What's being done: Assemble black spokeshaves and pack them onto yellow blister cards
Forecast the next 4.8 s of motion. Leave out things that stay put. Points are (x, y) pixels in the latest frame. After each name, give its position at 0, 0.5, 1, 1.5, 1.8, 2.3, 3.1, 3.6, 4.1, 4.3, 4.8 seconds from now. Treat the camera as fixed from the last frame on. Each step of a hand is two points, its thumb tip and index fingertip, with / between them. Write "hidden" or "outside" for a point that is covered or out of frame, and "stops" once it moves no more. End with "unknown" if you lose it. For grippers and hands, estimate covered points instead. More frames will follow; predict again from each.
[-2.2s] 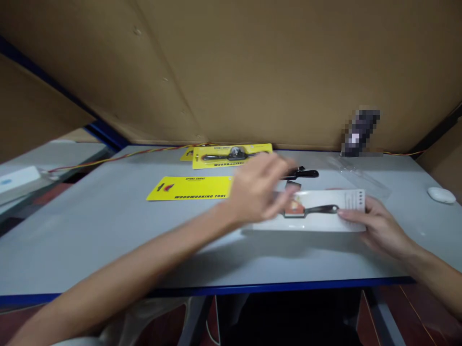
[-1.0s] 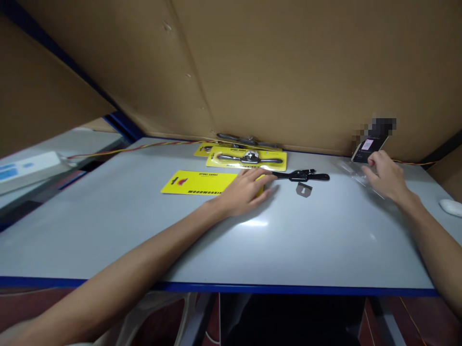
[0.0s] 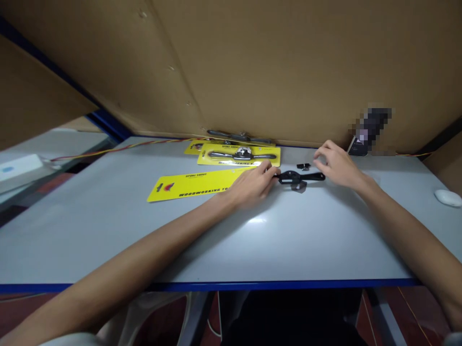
black spokeshave: (292, 177) (298, 211) (298, 211) (298, 211) (298, 211) (301, 211) (298, 209) (297, 211) (295, 207) stops
flat steel blade: (299, 186) (299, 186) (297, 184) (288, 187) (298, 202) (301, 208) (290, 222) (294, 208) (293, 202) stops
small black cap iron: (303, 166) (306, 168) (320, 171) (317, 180) (316, 184) (314, 186) (323, 193) (312, 205) (318, 198) (319, 195) (322, 195)
left hand: (276, 179)/(279, 176) (289, 184)/(291, 182) (295, 193)/(294, 180) (292, 191)/(285, 192) (294, 206)/(302, 206) (292, 207)/(306, 207) (289, 228)/(284, 213) (295, 209)/(289, 204) (294, 202)/(288, 194) (290, 212)/(291, 191) (289, 210)/(291, 194)
right hand: (315, 162)/(313, 161) (305, 171)/(303, 172) (320, 167)/(320, 165) (315, 175)/(309, 175) (320, 181)/(313, 181) (320, 188)/(313, 192) (320, 194)/(320, 193) (311, 210)/(313, 202) (321, 201)/(316, 197) (320, 199)/(316, 190) (322, 199)/(323, 193)

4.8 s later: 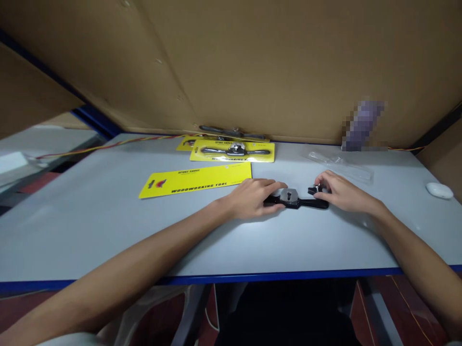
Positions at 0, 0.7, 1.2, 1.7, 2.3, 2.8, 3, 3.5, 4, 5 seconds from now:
flat steel blade: (289, 196) (292, 190) (293, 190) (291, 190) (289, 190) (294, 188) stops
small black cap iron: (315, 189) (295, 197) (295, 197) (294, 196) (291, 197) (290, 197) (290, 197) stops
left hand: (283, 204)/(285, 189) (288, 199)/(289, 190) (288, 196)/(291, 184) (288, 195)/(291, 188) (289, 195)/(291, 188) (288, 202)/(291, 189) stops
right hand: (316, 193)/(317, 188) (299, 189)/(297, 184) (304, 185)/(298, 181) (300, 190)/(294, 190) (296, 194)/(289, 199) (297, 200)/(282, 198) (299, 200)/(283, 197) (295, 198)/(296, 198) (296, 203)/(295, 207) (294, 207)/(291, 205)

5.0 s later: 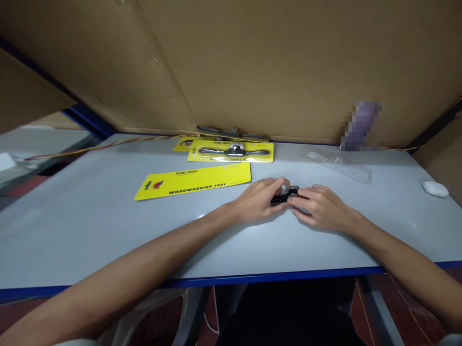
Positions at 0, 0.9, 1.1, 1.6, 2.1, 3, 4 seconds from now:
right hand: (293, 208)/(291, 205) (306, 200)/(295, 196) (307, 201)/(299, 200) (304, 197)/(300, 200) (303, 198)/(301, 200) (298, 200)/(299, 205) (292, 198)/(293, 197)

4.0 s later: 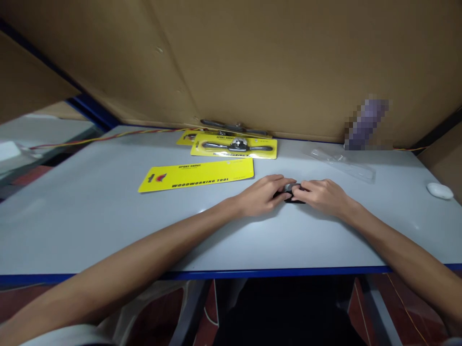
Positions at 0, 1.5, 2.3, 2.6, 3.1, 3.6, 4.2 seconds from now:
yellow backing card: (198, 175) (198, 175) (198, 175) (203, 175) (199, 152) (213, 166) (213, 180)
black spokeshave: (292, 194) (296, 190) (296, 181) (303, 176) (305, 164) (307, 165) (309, 171)
clear plastic blister: (342, 163) (296, 196) (294, 188) (301, 180) (305, 169) (306, 169) (308, 175)
left hand: (289, 192)/(296, 187) (268, 195)/(283, 186) (270, 176)/(269, 159) (247, 165)/(237, 156) (234, 154)/(227, 149) (260, 173)/(257, 147) (262, 174)/(260, 162)
right hand: (294, 196)/(295, 194) (324, 194)/(298, 182) (316, 185)/(314, 177) (325, 166)/(323, 168) (338, 157)/(336, 163) (338, 155)/(335, 158) (339, 159)/(337, 161)

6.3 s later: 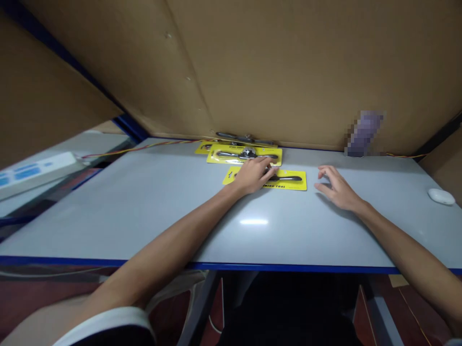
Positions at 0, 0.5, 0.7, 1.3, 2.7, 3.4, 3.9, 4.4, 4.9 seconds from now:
yellow backing card: (266, 179) (243, 172) (242, 173) (291, 211) (305, 177) (306, 175) (279, 164) (217, 181) (217, 181)
black spokeshave: (270, 176) (248, 170) (249, 169) (293, 208) (313, 176) (314, 174) (316, 171) (319, 177) (319, 177)
clear plastic blister: (271, 178) (247, 174) (247, 174) (292, 214) (313, 185) (315, 183) (317, 180) (342, 163) (356, 172)
left hand: (275, 171)/(276, 166) (253, 157)/(251, 161) (259, 165)/(257, 167) (282, 181)/(293, 187) (275, 161)/(281, 171) (274, 161)/(282, 161) (246, 138)/(248, 146) (192, 156)/(192, 154) (244, 164)/(240, 152)
right hand: (313, 186)/(314, 181) (313, 189)/(325, 193) (309, 190)/(319, 193) (291, 226)/(287, 182) (307, 183)/(307, 168) (309, 182)/(306, 165) (310, 179)/(309, 163) (348, 168)/(350, 157) (341, 176)/(344, 168)

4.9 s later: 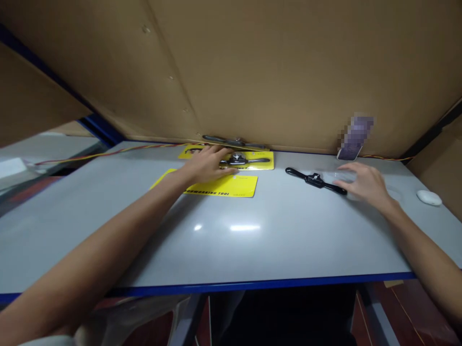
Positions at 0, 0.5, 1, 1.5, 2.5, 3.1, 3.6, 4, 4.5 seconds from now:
packaged spokeshave on yellow blister card: (235, 143) (235, 143) (235, 143) (235, 143) (235, 143) (235, 143) (236, 142) (243, 139) (299, 184)
black spokeshave: (315, 181) (301, 177) (294, 178) (294, 178) (294, 178) (294, 178) (292, 176) (295, 166) hidden
yellow backing card: (235, 161) (232, 163) (234, 158) (281, 179) hidden (196, 180) stops
black spokeshave: (238, 160) (237, 162) (252, 159) (297, 183) (301, 185) (300, 187) (294, 182) (297, 172) hidden
clear plastic blister: (238, 161) (237, 164) (249, 159) (291, 183) (296, 182) (335, 184) (370, 186) stops
left hand: (236, 168)/(232, 155) (239, 166)/(236, 152) (253, 169)/(247, 147) (242, 149)/(274, 165) unknown
right hand: (337, 179)/(339, 171) (300, 178)/(295, 168) (268, 178)/(260, 157) (296, 195)/(292, 166) (307, 192)/(299, 168) unknown

